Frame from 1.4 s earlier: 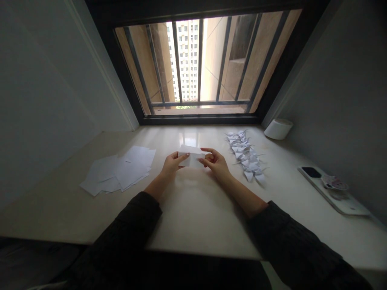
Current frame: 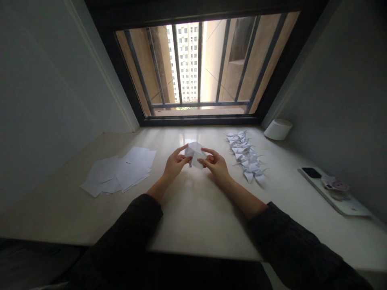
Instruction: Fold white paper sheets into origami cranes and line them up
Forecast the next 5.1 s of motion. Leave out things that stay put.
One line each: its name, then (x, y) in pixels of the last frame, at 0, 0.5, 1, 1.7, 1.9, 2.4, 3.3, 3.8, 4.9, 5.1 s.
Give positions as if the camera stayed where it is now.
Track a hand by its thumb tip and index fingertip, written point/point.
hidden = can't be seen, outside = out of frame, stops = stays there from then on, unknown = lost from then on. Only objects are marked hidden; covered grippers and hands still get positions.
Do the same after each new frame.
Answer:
left hand: (192, 158)/(187, 145) (195, 158)/(195, 155) (193, 158)/(192, 153) (192, 158)/(194, 152) stops
right hand: (200, 160)/(201, 150) (201, 158)/(204, 150) (199, 161)/(201, 151) (197, 161)/(197, 155) (196, 163)/(198, 156) (194, 167)/(194, 156) (199, 160)/(201, 161) (203, 157)/(202, 150) stops

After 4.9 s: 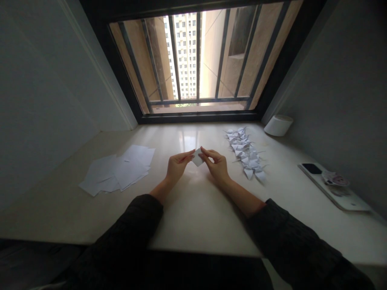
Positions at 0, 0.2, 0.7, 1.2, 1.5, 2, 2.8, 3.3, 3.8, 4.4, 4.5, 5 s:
left hand: (195, 157)/(194, 150) (195, 157)/(194, 150) (194, 159)/(194, 159) (194, 158)/(194, 159) (194, 158)/(194, 160) (192, 157)/(192, 159) (196, 163)/(194, 166) (194, 157)/(194, 162) (195, 159)/(194, 162) (194, 159)/(193, 162) stops
right hand: (202, 155)/(200, 148) (201, 156)/(200, 148) (201, 156)/(198, 149) (197, 158)/(198, 151) (197, 160)/(199, 160) (199, 157)/(200, 161) (205, 152)/(203, 155) (198, 158)/(199, 157) (197, 159)/(198, 160) stops

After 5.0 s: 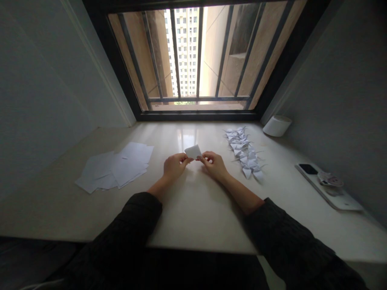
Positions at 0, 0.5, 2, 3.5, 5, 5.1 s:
left hand: (192, 159)/(189, 162) (194, 159)/(192, 162) (188, 150)/(187, 156) (190, 152)/(191, 155) (197, 153)/(194, 146) (196, 153)/(191, 143)
right hand: (199, 157)/(197, 161) (200, 155)/(199, 159) (193, 162)/(195, 164) (197, 159)/(200, 145) (201, 151)/(200, 154) (202, 150)/(201, 154)

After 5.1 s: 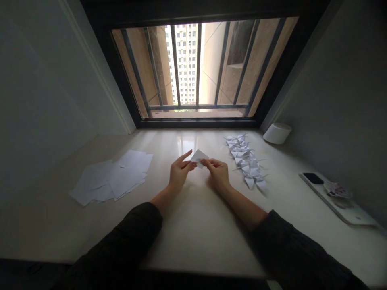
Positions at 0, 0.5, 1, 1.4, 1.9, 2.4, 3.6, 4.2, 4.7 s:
left hand: (197, 163)/(192, 152) (193, 162)/(191, 156) (193, 161)/(191, 155) (195, 163)/(193, 157) (195, 162)/(193, 157) (195, 162)/(190, 160) (197, 164)/(193, 158) (200, 168)/(198, 163) (194, 161)/(194, 163)
right hand: (202, 160)/(201, 163) (198, 164)/(199, 159) (200, 162)/(200, 161) (201, 162)/(202, 159) (202, 161)/(203, 160) (203, 161)/(208, 162) (200, 165)/(207, 160) (206, 159)/(206, 155) (199, 165)/(200, 155)

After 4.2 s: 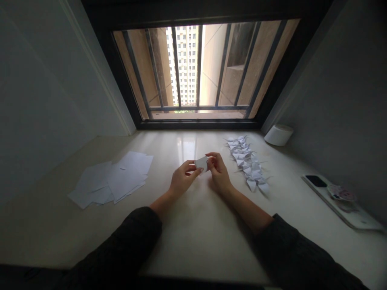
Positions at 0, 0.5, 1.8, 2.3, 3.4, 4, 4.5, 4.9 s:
white origami paper sheet: (201, 164) (196, 164) (198, 164) (198, 164) (197, 161) (195, 159) stops
left hand: (202, 170)/(200, 165) (196, 163)/(195, 165) (200, 172)/(198, 160) (199, 170)/(197, 160) (196, 164)/(194, 162) (194, 162)/(191, 162) stops
right hand: (208, 161)/(207, 157) (201, 167)/(201, 157) (205, 162)/(201, 160) (201, 168)/(199, 161) stops

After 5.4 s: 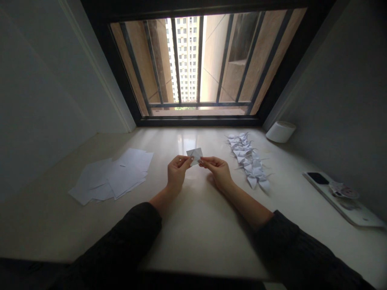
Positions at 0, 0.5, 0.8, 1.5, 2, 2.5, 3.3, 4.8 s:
left hand: (193, 159)/(190, 160) (195, 159)/(191, 161) (195, 160)/(190, 159) (198, 163)/(188, 155) (198, 162)/(195, 160) (199, 163)/(198, 161) (198, 161)/(194, 156) (198, 158)/(195, 147)

